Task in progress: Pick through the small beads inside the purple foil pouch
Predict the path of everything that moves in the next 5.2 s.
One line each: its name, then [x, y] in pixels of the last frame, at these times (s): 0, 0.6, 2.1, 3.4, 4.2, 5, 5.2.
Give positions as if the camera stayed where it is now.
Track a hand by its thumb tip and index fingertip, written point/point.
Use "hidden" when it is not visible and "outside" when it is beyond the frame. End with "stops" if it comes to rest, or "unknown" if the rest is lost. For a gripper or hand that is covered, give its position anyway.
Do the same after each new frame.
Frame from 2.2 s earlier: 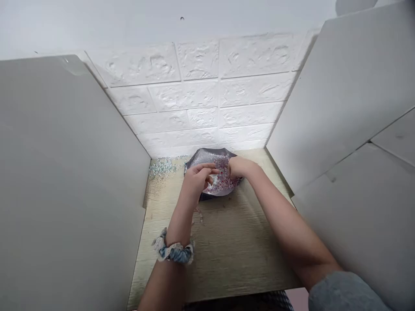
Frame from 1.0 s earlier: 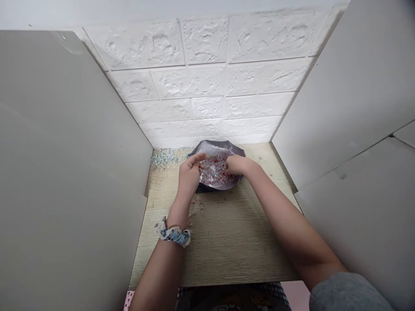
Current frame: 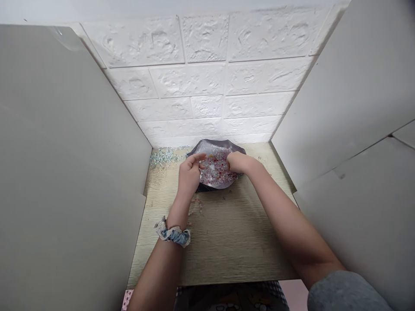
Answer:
thin beading thread with small beads: [200, 168] [200, 168] [202, 168] hidden [201, 159] [205, 160] [203, 162]
right hand: [231, 170]/[228, 168] [228, 168]/[227, 169] [229, 170]/[226, 174] [207, 146]/[205, 149] [208, 144]/[208, 147] [215, 154]/[216, 159] [227, 156]/[225, 161]

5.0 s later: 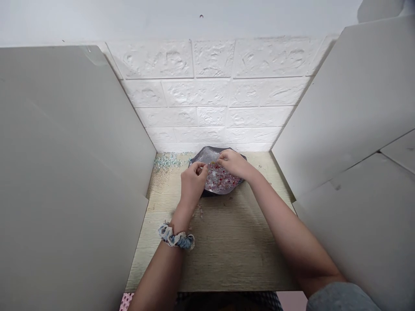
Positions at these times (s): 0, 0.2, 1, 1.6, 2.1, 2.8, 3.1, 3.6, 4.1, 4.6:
right hand: [218, 161]/[219, 166] [229, 163]/[227, 168] [206, 159]/[206, 161] stops

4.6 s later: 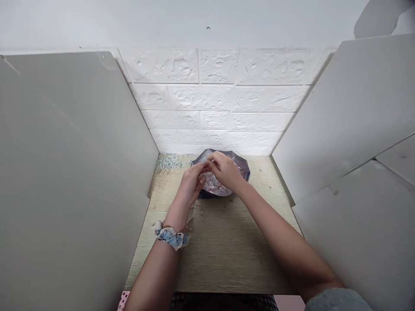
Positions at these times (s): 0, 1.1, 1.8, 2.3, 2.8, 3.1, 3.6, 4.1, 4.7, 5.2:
right hand: [207, 161]/[208, 166] [207, 161]/[205, 160] [205, 163]/[203, 162] [204, 166]/[203, 164] [207, 166]/[205, 166] [209, 161]/[209, 168] [213, 157]/[211, 163] [216, 156]/[212, 159] [214, 159]/[211, 163] [226, 175]/[223, 179]

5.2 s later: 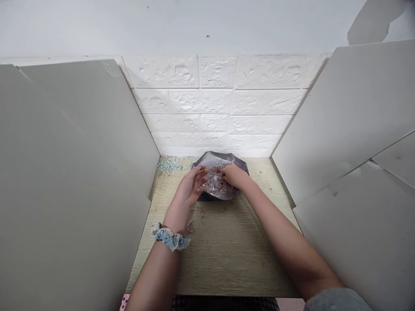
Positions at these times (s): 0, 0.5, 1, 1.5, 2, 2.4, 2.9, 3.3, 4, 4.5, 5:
left hand: [204, 166]/[203, 169] [206, 167]/[205, 169] [209, 169]/[207, 175] [208, 171]/[208, 175] [208, 170]/[207, 175] [208, 171]/[208, 175] [208, 170]/[207, 175] [210, 170]/[208, 176] [208, 165]/[210, 168] [207, 166]/[209, 169] [202, 163]/[204, 166]
right hand: [226, 177]/[224, 181] [214, 166]/[215, 171] [207, 164]/[207, 165] [209, 164]/[207, 166] [208, 165]/[206, 168] [208, 165]/[207, 167] [208, 166]/[207, 168] [207, 167]/[206, 169] [208, 162]/[208, 169] [219, 168]/[215, 171] [227, 170]/[220, 172]

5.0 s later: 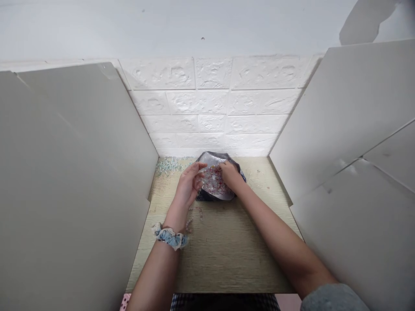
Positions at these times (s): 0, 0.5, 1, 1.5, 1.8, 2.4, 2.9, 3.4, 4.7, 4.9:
left hand: [200, 164]/[202, 166] [201, 164]/[204, 167] [202, 164]/[203, 167] [209, 169]/[210, 173] [208, 168]/[205, 174] [206, 168]/[205, 174] [206, 167]/[203, 175] [206, 167]/[202, 176] [208, 169]/[209, 170] [207, 167]/[210, 165]
right hand: [225, 170]/[219, 172] [217, 172]/[215, 175] [218, 172]/[215, 175] [218, 171]/[216, 173] [210, 159]/[208, 163] [205, 164]/[205, 166] [204, 165]/[205, 166] [203, 166]/[205, 167] [210, 163]/[209, 166] [211, 163]/[209, 166]

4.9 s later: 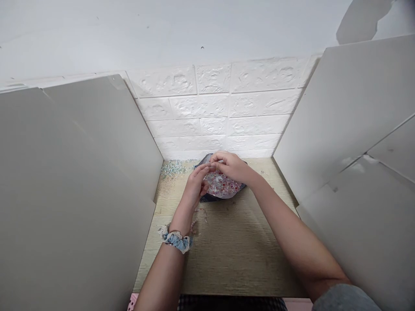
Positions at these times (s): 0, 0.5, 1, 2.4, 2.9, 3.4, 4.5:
left hand: [210, 168]/[213, 166] [211, 168]/[211, 171] [208, 166]/[207, 169] stops
right hand: [213, 164]/[211, 167] [225, 160]/[221, 159] [237, 170]/[232, 172] [209, 192]/[204, 198] [226, 179]/[224, 180] [204, 180]/[200, 180] [237, 174]/[231, 176]

